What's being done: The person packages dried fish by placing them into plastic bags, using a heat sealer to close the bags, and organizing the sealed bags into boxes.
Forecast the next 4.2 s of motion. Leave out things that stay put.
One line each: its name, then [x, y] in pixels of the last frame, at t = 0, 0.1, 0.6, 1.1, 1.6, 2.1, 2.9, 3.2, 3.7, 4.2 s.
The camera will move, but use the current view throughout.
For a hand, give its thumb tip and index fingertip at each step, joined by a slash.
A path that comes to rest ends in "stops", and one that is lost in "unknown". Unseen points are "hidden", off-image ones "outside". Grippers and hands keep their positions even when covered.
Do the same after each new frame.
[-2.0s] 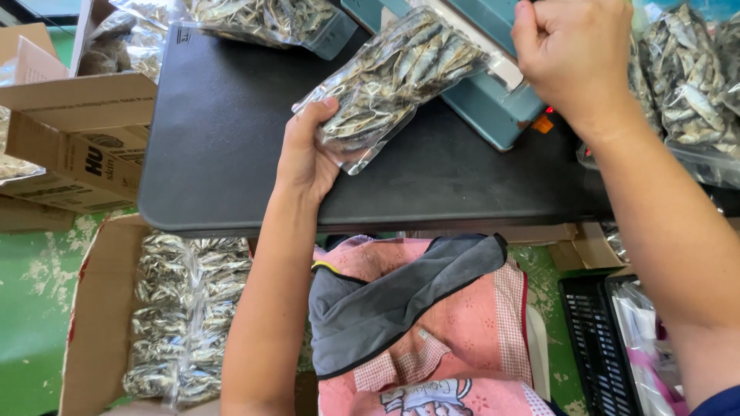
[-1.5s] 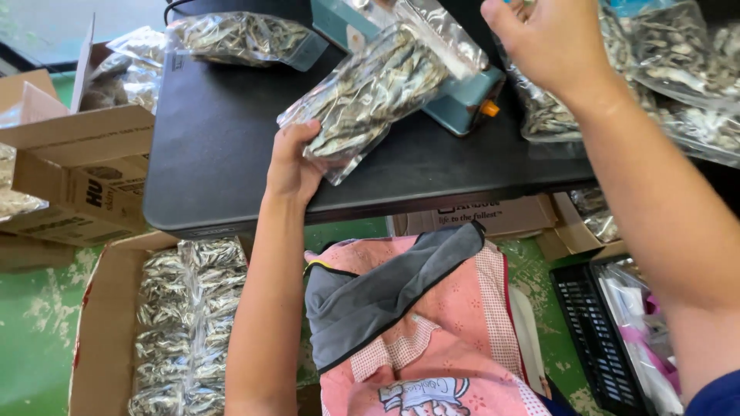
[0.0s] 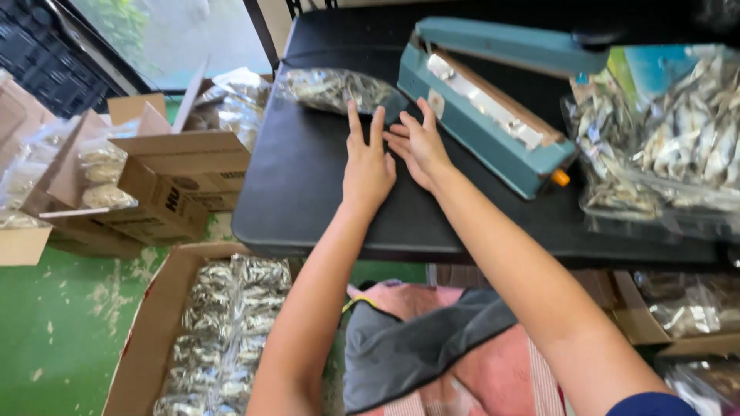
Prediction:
clear bag of dried fish: [338, 92] [337, 90] [334, 99] [409, 411] [391, 385] [388, 403] [399, 383] [400, 369] [420, 368] [422, 376]
left hand: [386, 158]/[380, 109] [385, 140]/[390, 96] [378, 129]/[385, 113] [359, 322]/[370, 307] [368, 368]/[371, 366] [379, 354]/[379, 348] [394, 323]/[389, 330] [421, 377]/[399, 336] [440, 384]/[407, 336] [416, 349]/[406, 341]
right hand: [403, 111]/[421, 100] [401, 99]/[417, 90] [386, 131]/[405, 89] [433, 382]/[402, 297] [412, 379]/[392, 328] [380, 391]/[394, 368] [406, 356]/[415, 342] [407, 325]/[422, 332] [421, 347]/[420, 312] [409, 348]/[411, 342]

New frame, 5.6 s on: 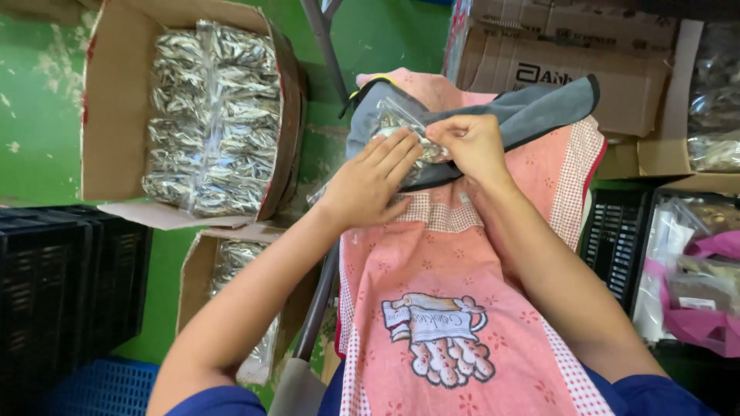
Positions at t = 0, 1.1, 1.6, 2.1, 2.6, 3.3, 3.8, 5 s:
clear bag of dried fish: [387, 144] [383, 123] [385, 137] [388, 134] [390, 132] [386, 128] [392, 126] outside
left hand: [411, 201]/[421, 147] [412, 190]/[408, 149] [419, 199]/[427, 130] [422, 196]/[429, 127] [424, 195]/[428, 126] [423, 195]/[426, 122] [423, 192]/[426, 125] outside
right hand: [425, 133]/[425, 124] [339, 141]/[353, 136] [446, 140]/[443, 135] [446, 135]/[438, 133] [434, 121]/[425, 115] [400, 92]/[402, 95] [419, 107]/[421, 108] unknown

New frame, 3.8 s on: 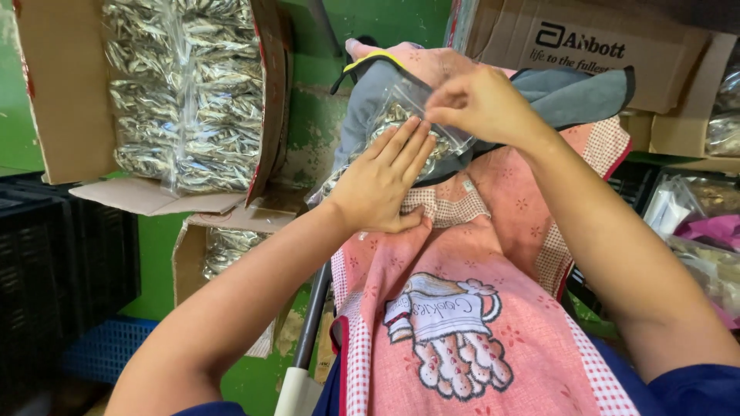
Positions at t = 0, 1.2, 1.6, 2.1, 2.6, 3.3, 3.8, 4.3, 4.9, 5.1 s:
clear bag of dried fish: [393, 136] hidden outside outside outside outside outside outside outside outside

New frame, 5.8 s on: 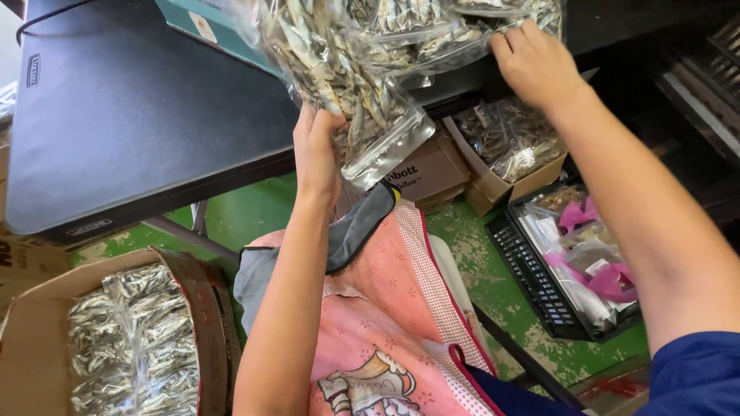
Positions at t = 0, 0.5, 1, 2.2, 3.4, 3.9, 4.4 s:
clear bag of dried fish: [341, 87] [397, 56] [417, 47] [240, 203] [249, 157] [227, 120] [204, 126]
metal hole punch with black handles: hidden [492, 82] [493, 126] [330, 262] [336, 244] [386, 172] [424, 98]
left hand: [338, 119]/[318, 128] [432, 102]/[380, 79] [452, 108]/[397, 81] [274, 250]/[232, 196] [266, 171]/[248, 161] [222, 114]/[164, 118] [384, 122]/[386, 130]
right hand: [512, 51]/[502, 39] [497, 74]/[504, 89] [500, 128]/[492, 125] [324, 283]/[324, 284] [331, 276]/[325, 268] [383, 196]/[369, 185] [419, 112]/[399, 91]

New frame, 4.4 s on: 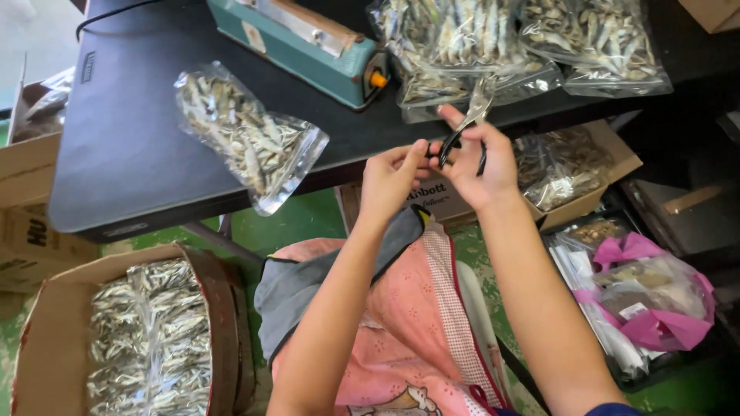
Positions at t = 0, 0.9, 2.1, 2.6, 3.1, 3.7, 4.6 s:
clear bag of dried fish: [474, 35] [474, 35] [474, 35] [484, 72] [474, 105] stops
metal hole punch with black handles: [471, 121] [444, 172] [520, 184] [508, 171] [477, 201] [479, 198] [481, 195]
clear bag of dried fish: [422, 58] [437, 83] [463, 71] stops
left hand: [427, 144]/[426, 150] [434, 156]/[435, 152] [457, 163]/[467, 186] [485, 122]/[489, 122] [475, 170]/[473, 165] [469, 173]/[468, 170] [471, 166]/[469, 159]
right hand: [464, 136]/[443, 111] [428, 189]/[424, 193] [499, 193]/[494, 196] [497, 194]/[491, 189] [466, 224]/[459, 217] [469, 221]/[462, 216] [469, 218]/[466, 213]

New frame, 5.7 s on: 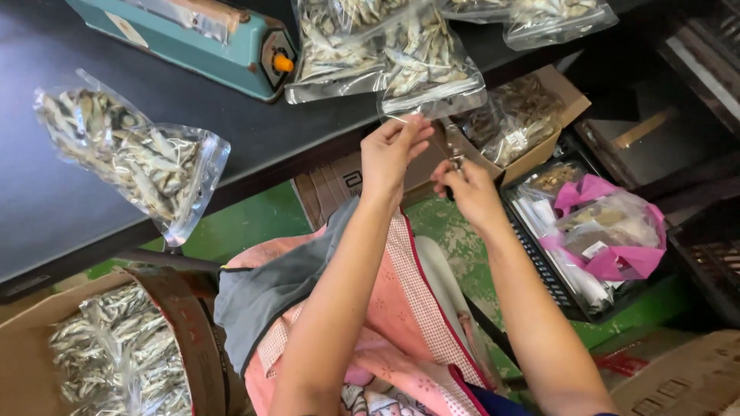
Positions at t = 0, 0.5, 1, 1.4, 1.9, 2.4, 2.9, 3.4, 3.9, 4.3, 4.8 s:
metal hole punch with black handles: [453, 156] [435, 143] [435, 139] [437, 138] [506, 100] [526, 112] [496, 163] [495, 155] [496, 153] [500, 142] [502, 140]
clear bag of dried fish: [428, 64] [424, 64] [423, 62] [424, 62] [415, 48] [410, 52] stops
clear bag of dried fish: [474, 8] [474, 8] [474, 8] [474, 8] [474, 8] [474, 8] [526, 50] [522, 50] stops
left hand: [420, 118]/[424, 115] [419, 121]/[419, 119] [418, 120]/[419, 117] [419, 121]/[420, 117] [394, 86]/[397, 77] [474, 104]/[468, 112] [488, 112]/[489, 107] [485, 110]/[483, 106] stops
right hand: [441, 175]/[435, 172] [426, 164]/[422, 168] [419, 155]/[424, 162] [421, 164]/[429, 166] [486, 125]/[482, 109] [512, 126]/[491, 84] [477, 183]/[475, 178] [479, 177]/[475, 176] [478, 175]/[476, 177] [480, 159]/[479, 163] [479, 161]/[486, 161]

